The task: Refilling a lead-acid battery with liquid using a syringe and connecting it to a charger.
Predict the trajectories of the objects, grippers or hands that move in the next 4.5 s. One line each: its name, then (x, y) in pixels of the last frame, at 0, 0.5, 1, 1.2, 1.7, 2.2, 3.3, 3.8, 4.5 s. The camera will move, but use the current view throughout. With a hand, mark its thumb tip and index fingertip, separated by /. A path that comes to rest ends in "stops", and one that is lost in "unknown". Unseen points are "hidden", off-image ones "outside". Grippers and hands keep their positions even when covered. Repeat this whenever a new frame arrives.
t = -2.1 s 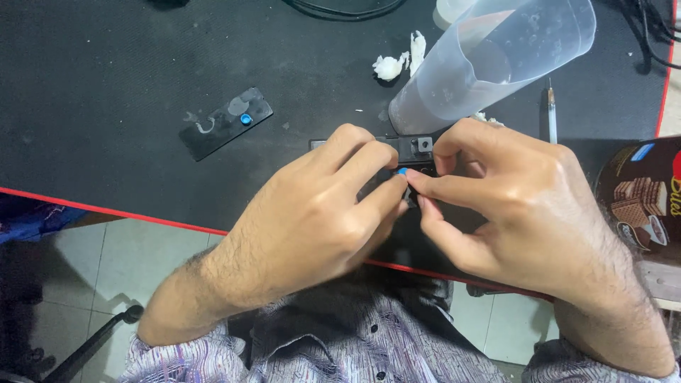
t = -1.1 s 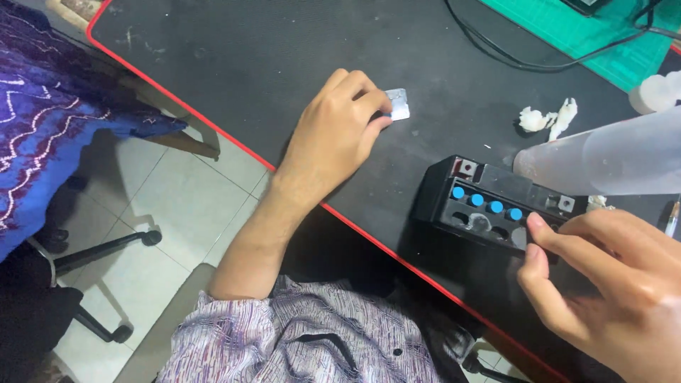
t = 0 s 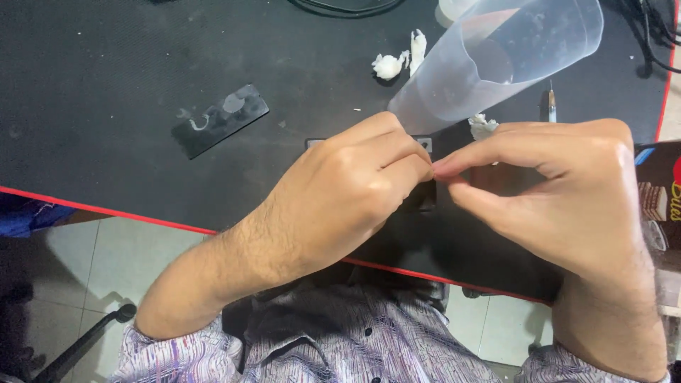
black battery with scuffed top: (417, 186) (417, 186) (417, 186) (417, 186) (417, 186) (417, 186) (372, 173) stops
flat black battery cover: (221, 121) (221, 121) (221, 121) (221, 121) (238, 85) (367, 190) (371, 186) stops
left hand: (401, 159)/(409, 175) (406, 176)/(401, 187) (258, 124)/(278, 97) (207, 143)/(182, 104) (182, 115)/(179, 123) (311, 212)/(320, 212) (336, 199)/(328, 201) (337, 188)/(338, 137) (345, 174)/(340, 136)
right hand: (458, 166)/(440, 175) (458, 177)/(433, 176) (440, 185)/(444, 204) (440, 185)/(453, 205) (448, 155)/(426, 153) (399, 208)/(408, 192) (406, 201)/(420, 207) (430, 186)/(432, 170) (429, 176)/(428, 138)

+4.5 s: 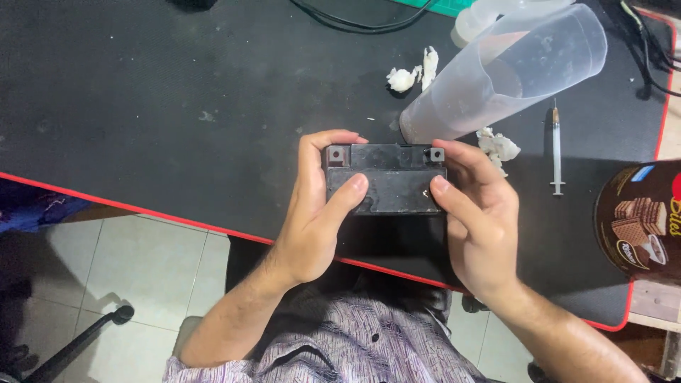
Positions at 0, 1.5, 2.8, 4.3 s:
left hand: (358, 177)/(354, 141) (406, 206)/(407, 198) (392, 204)/(402, 194) unknown
right hand: (437, 182)/(437, 146) (435, 184)/(442, 149) (410, 227)/(416, 193) (408, 232)/(455, 179)

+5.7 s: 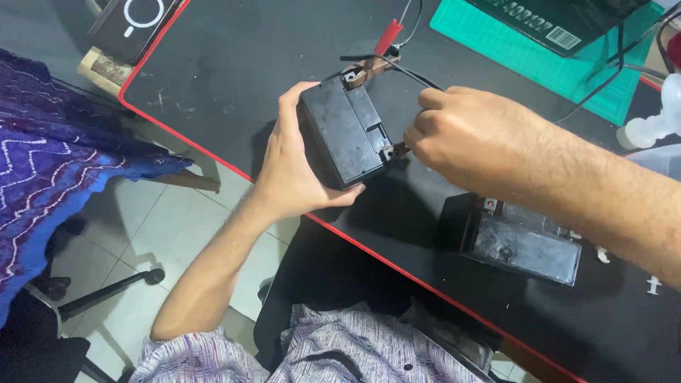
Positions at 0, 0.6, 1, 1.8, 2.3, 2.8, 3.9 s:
black battery with scuffed top: (519, 240) (519, 240) (519, 240) (519, 240) (519, 240) (519, 240) (379, 157)
flat black battery cover: (525, 249) (525, 249) (525, 249) (525, 249) (525, 249) (525, 249) (375, 162)
black battery with smooth top: (346, 130) (345, 131) (348, 133) (349, 132) (351, 131) (286, 98) (212, 114)
copper charger clamp with red-sleeved lead: (367, 70) (367, 70) (363, 73) (369, 77) (428, 62) (420, 60) (420, 60)
copper charger clamp with black lead: (400, 150) hidden hidden hidden hidden (421, 68) (421, 68)
left hand: (362, 187)/(314, 87) (362, 188)/(315, 88) (363, 190)/(315, 88) (366, 192)/(317, 86) (365, 188)/(316, 88) (314, 147)/(249, 60) (259, 149)/(152, 92)
right hand: (444, 143)/(447, 158) (463, 152)/(474, 150) (385, 77)/(386, 65) (419, 70)/(419, 72) (440, 93)/(420, 34) (458, 272)/(479, 155) (398, 189)/(414, 152)

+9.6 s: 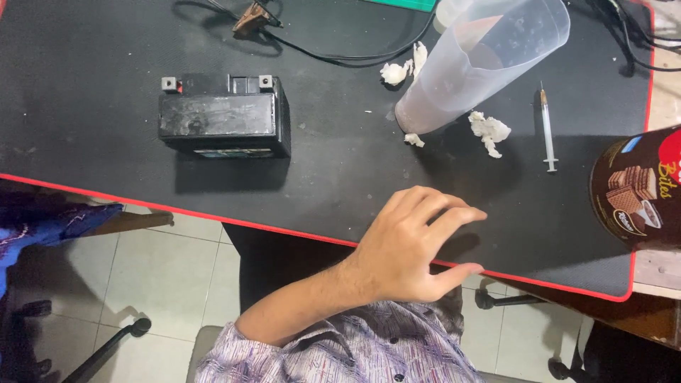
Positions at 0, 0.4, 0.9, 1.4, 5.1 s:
left hand: (480, 266)/(481, 219) (572, 336)/(604, 268) outside (553, 366)/(595, 333) outside/(543, 323)
right hand: (632, 308)/(650, 313) (518, 319)/(555, 332) (547, 349)/(572, 352) outside/(588, 340) unknown

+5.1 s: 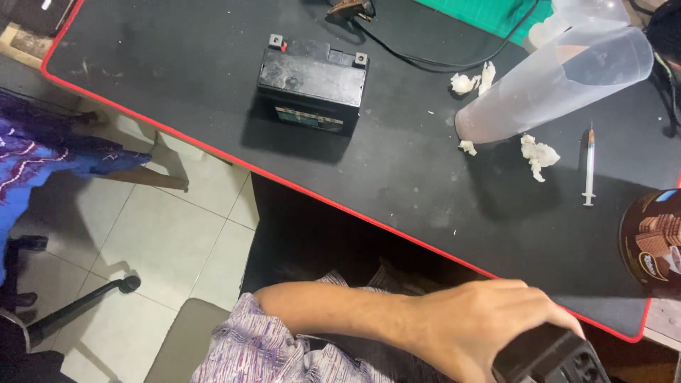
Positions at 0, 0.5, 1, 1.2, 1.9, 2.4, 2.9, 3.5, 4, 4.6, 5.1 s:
black battery with scuffed top: (312, 85) (312, 85) (312, 85) (312, 85) (298, 78) (300, 74) (296, 59) (293, 54) (273, 68) (265, 71) (263, 72)
flat black battery cover: (311, 79) (311, 79) (311, 79) (311, 79) (296, 76) (297, 75) (289, 59) (285, 54) (261, 64) (252, 65) (251, 66)
black battery with open cell holes: (551, 360) (560, 269) (605, 245) (605, 245) (590, 234) stops
copper charger clamp with red-sleeved lead: (347, 7) (347, 7) (347, 7) (347, 7) (347, 7) (348, 3) hidden hidden outside (323, 14) (318, 44)
left hand: outside/(573, 335) (537, 309)/(537, 216) (346, 124)/(252, 28) (310, 133)/(273, 22) (301, 125)/(263, 50) (288, 120)/(264, 40) (266, 90)/(282, 5) (333, 112)/(248, 17) (279, 139)/(268, 22) (265, 141)/(262, 10) (267, 141)/(260, 11)

